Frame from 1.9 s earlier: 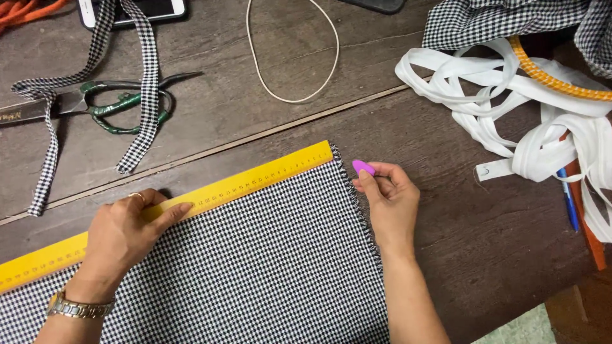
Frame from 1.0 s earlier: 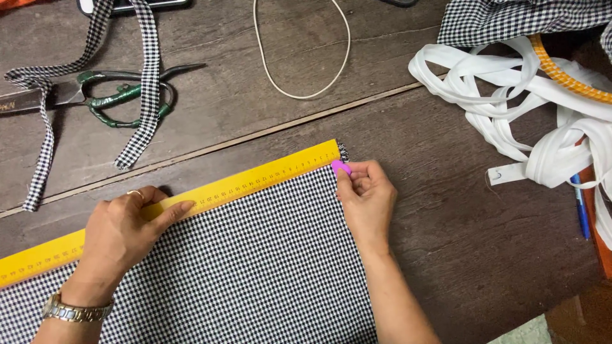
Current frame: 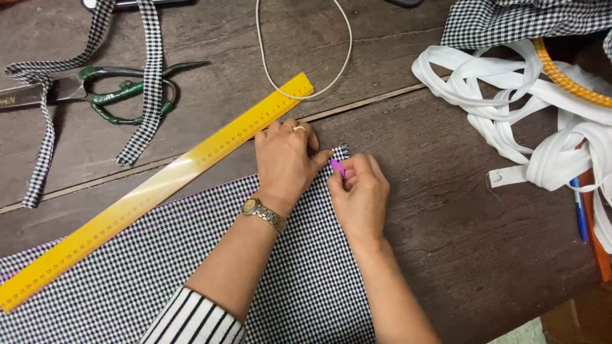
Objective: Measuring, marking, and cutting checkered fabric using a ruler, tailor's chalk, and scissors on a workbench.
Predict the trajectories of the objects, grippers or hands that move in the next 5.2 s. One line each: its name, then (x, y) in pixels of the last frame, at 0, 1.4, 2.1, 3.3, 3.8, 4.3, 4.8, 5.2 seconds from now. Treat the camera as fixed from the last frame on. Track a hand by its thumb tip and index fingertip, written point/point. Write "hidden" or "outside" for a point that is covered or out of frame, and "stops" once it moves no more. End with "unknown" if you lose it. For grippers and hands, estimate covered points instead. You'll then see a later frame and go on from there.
yellow ruler: (155, 190) (158, 166) (153, 146) stops
pink tailor's chalk: (338, 167) (418, 181) (417, 182) (417, 180) (418, 180) (417, 178) (355, 164) (345, 160)
narrow checkered fabric strip: (98, 34) (98, 34) (129, 36) (150, 63) stops
left hand: (328, 156)/(312, 151) (157, 174)/(162, 147) (102, 47)/(92, 47) (276, 179)/(273, 158) (287, 173)/(284, 165) (289, 171)/(285, 164) (331, 153)/(313, 147) (327, 150)/(312, 146)
right hand: (338, 171)/(342, 170) (415, 180)/(423, 184) (417, 185)/(423, 188) (416, 180)/(428, 176) (420, 183)/(431, 176) (420, 180)/(427, 176) (355, 167)/(361, 159) (345, 163)/(349, 156)

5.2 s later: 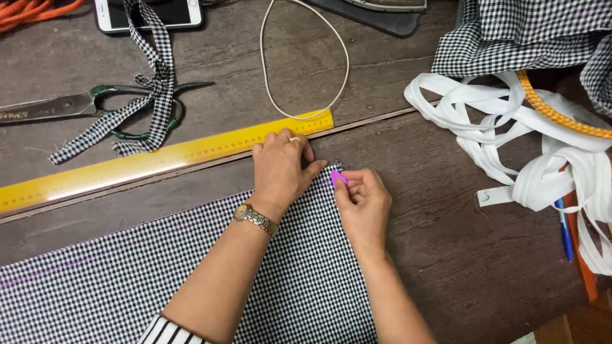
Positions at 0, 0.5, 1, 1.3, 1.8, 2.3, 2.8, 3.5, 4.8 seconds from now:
yellow ruler: (153, 161) (153, 161) (153, 161) (153, 161) (153, 161) (150, 168) (86, 97) (345, 295) (369, 316)
pink tailor's chalk: (338, 178) (336, 178) (335, 182) (370, 209) (399, 203) (402, 209) (425, 215) (363, 321) (404, 227)
left hand: (322, 168)/(308, 163) (324, 171)/(309, 163) (326, 173)/(308, 163) (323, 172)/(307, 163) (291, 178)/(289, 169) (205, 165)/(196, 137) (85, 39)/(67, 31) (308, 225)/(307, 227) (334, 235)/(333, 238)
right hand: (339, 181)/(343, 175) (337, 181)/(340, 177) (337, 185)/(340, 182) (367, 211)/(373, 208) (401, 203)/(407, 199) (404, 209)/(411, 206) (430, 219)/(433, 209) (367, 326)/(364, 318) (407, 231)/(412, 228)

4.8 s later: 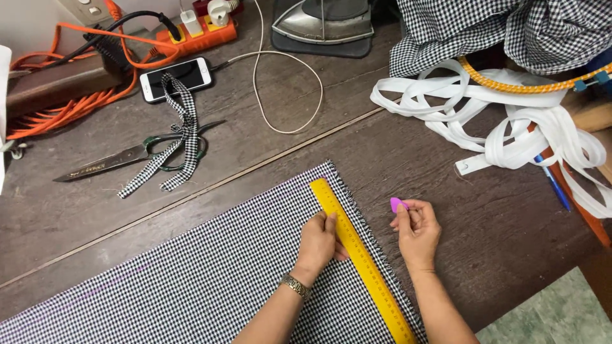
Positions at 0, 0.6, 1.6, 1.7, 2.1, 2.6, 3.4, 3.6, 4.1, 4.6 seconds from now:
yellow ruler: (368, 269) (366, 269) (364, 260) (364, 262) (365, 265) (366, 266) (366, 268) (366, 270) (362, 272) (351, 264)
pink tailor's chalk: (398, 204) (398, 205) (347, 182) (341, 188) (343, 193) (346, 196) (343, 200) (339, 203) (365, 192) (348, 200)
left hand: (333, 215)/(336, 222) (332, 216)/(337, 222) (333, 213)/(338, 221) (333, 212)/(338, 221) (334, 213)/(338, 221) (334, 213)/(337, 221) (332, 215)/(336, 224) (331, 216)/(334, 223) (327, 218)/(333, 226) (315, 204)/(308, 216)
right hand: (401, 208)/(405, 204) (402, 208)/(406, 205) (350, 186)/(346, 176) (346, 191)/(341, 183) (345, 193)/(341, 192) (348, 197)/(343, 195) (346, 200)/(342, 198) (347, 201)/(338, 203) (371, 199)/(369, 190) (349, 205)/(352, 199)

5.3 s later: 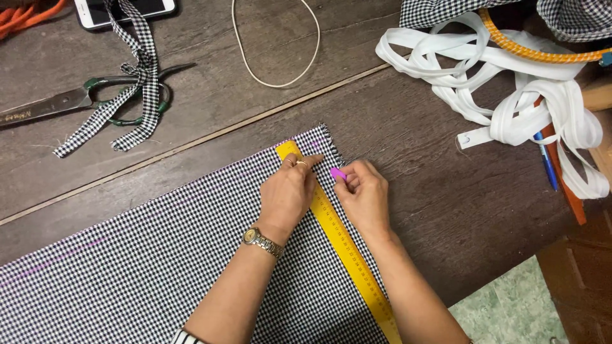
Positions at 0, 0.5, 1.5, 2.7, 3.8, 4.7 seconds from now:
yellow ruler: (343, 246) (344, 243) (373, 154) (407, 152) stops
pink tailor's chalk: (338, 174) (363, 222) (405, 203) (406, 150) stops
narrow checkered fabric strip: (144, 74) (144, 74) (144, 74) (83, 69) (44, 88) (44, 88)
large checkered fabric panel: (201, 258) (201, 258) (201, 258) (201, 258) (205, 262) (203, 279)
left hand: (313, 178)/(321, 160) (338, 235)/(341, 213) (255, 134)/(240, 118) (107, 98)/(36, 53) (299, 153)/(298, 132) (293, 188)/(295, 191)
right hand: (341, 180)/(341, 174) (360, 228)/(365, 228) (403, 205)/(411, 206) (341, 146)/(343, 141) (328, 136)/(329, 135) (335, 229)/(327, 214)

